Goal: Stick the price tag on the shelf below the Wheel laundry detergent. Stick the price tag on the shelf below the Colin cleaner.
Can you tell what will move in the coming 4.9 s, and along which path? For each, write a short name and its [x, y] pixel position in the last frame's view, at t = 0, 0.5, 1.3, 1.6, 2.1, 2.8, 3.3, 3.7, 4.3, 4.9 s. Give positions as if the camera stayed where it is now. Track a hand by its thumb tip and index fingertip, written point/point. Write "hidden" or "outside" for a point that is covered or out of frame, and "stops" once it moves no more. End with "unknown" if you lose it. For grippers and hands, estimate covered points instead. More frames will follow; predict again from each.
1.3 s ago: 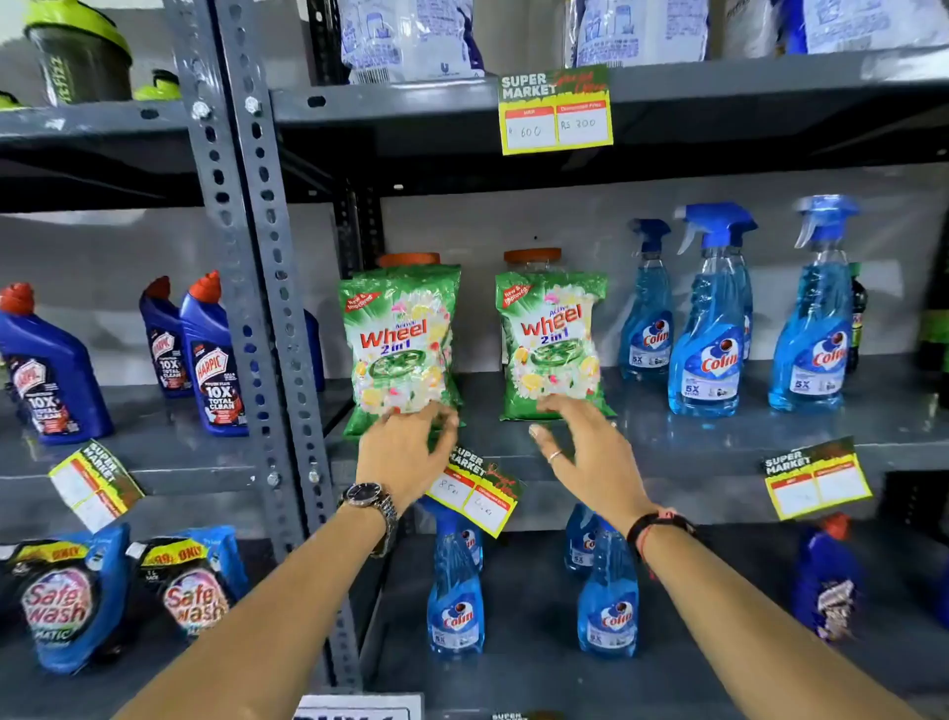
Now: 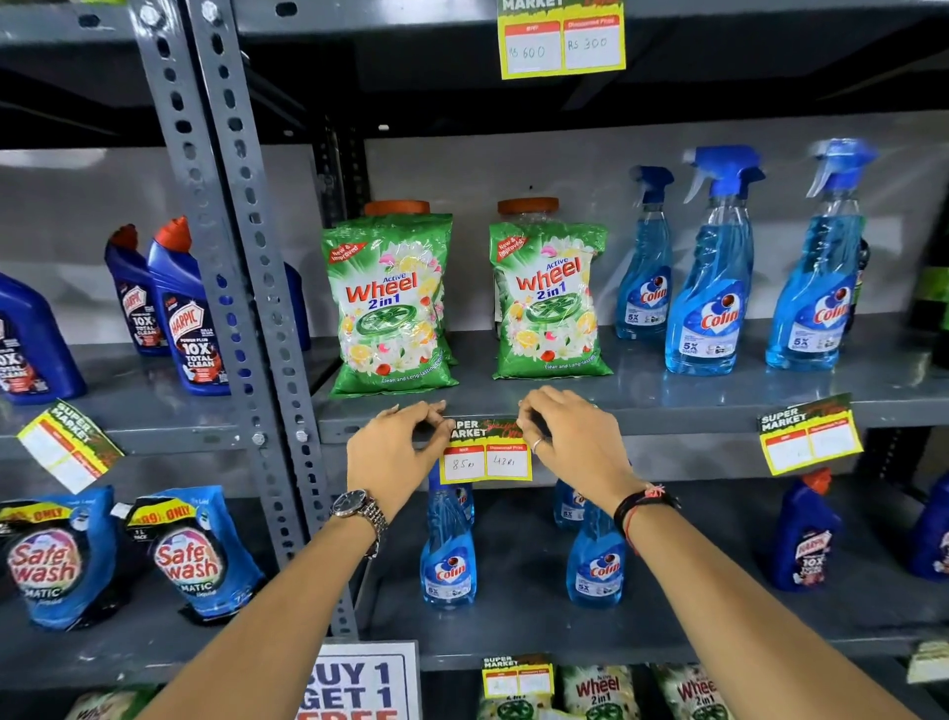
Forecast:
yellow supermarket price tag: [810, 435] [810, 435] [810, 435] [810, 435] [827, 433] [837, 455] [835, 442] [830, 438] [835, 441] [874, 441]
left hand: [449, 421]/[438, 428] [459, 412]/[424, 420] [510, 418]/[507, 413] [655, 425]/[648, 419] [788, 418]/[761, 413] [789, 431]/[768, 433] [791, 408]/[773, 416] [783, 405]/[768, 413] [797, 403]/[761, 407] [874, 402]/[862, 391]
right hand: [527, 420]/[526, 424] [490, 417]/[523, 406] [669, 376]/[664, 360] [841, 377]/[842, 365] [857, 403]/[850, 388] [866, 421]/[873, 425] [871, 405]/[862, 408] [838, 405]/[863, 400] [828, 397]/[843, 400] outside

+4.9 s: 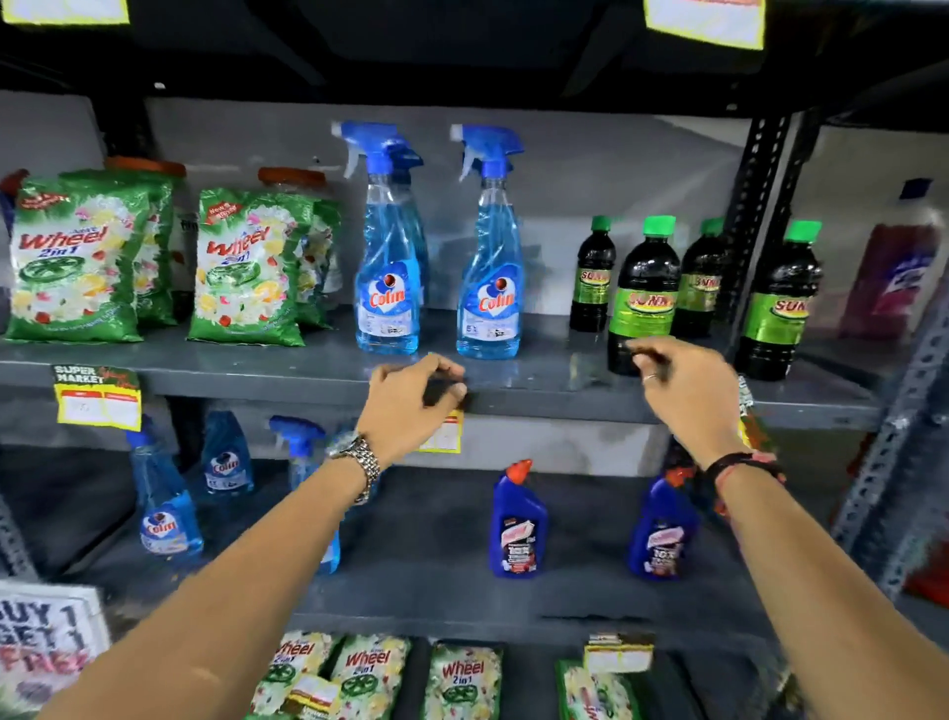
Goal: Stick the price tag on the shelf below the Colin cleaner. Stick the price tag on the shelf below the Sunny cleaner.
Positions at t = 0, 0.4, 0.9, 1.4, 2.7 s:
yellow supermarket price tag: [749, 419] [749, 419] [735, 429] [738, 446] [743, 430]
left hand: [461, 385]/[459, 375] [661, 387]/[657, 376] [751, 380]/[731, 388] [721, 417]/[713, 415] [713, 411]/[699, 398]
right hand: [647, 356]/[630, 343] [780, 405]/[785, 407] [773, 444]/[775, 441] [779, 432]/[783, 432] [772, 401]/[785, 393]

